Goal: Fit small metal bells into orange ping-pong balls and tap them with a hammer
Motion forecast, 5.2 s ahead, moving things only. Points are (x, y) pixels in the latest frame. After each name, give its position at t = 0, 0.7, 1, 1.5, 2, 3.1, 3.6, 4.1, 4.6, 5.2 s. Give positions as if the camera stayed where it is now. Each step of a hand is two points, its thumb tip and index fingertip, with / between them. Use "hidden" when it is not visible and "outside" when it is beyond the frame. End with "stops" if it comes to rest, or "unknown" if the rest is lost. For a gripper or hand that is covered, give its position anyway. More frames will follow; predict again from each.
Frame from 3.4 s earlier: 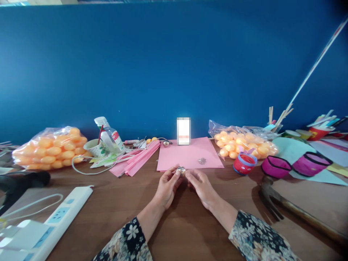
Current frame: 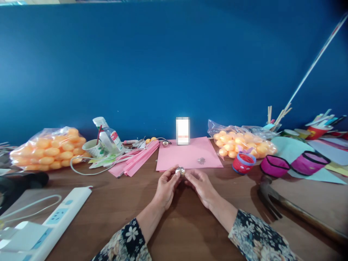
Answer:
left hand: (179, 173)/(178, 165) (179, 173)/(178, 165) (180, 174)/(179, 166) (179, 173)/(180, 166) (180, 173)/(180, 166) (180, 173)/(183, 171) stops
right hand: (186, 174)/(185, 176) (186, 174)/(186, 175) (186, 173)/(185, 175) (186, 173)/(186, 171) (183, 178)/(183, 170) (184, 183)/(182, 172) (187, 181)/(183, 169) (184, 180)/(184, 170) (183, 181)/(183, 168) (182, 182)/(182, 168)

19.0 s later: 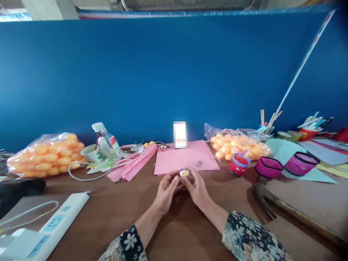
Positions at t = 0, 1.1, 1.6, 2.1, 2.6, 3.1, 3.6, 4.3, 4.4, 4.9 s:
small metal bell with orange ball: (184, 173) (180, 173) (179, 173) (179, 175) stops
right hand: (183, 177)/(185, 168) (184, 177)/(182, 168) (183, 178)/(181, 168) (183, 178)/(181, 170) (181, 180)/(180, 172) (181, 183)/(179, 173) (181, 184)/(179, 174) (181, 184)/(179, 171) (180, 185)/(178, 171) (178, 188)/(179, 171)

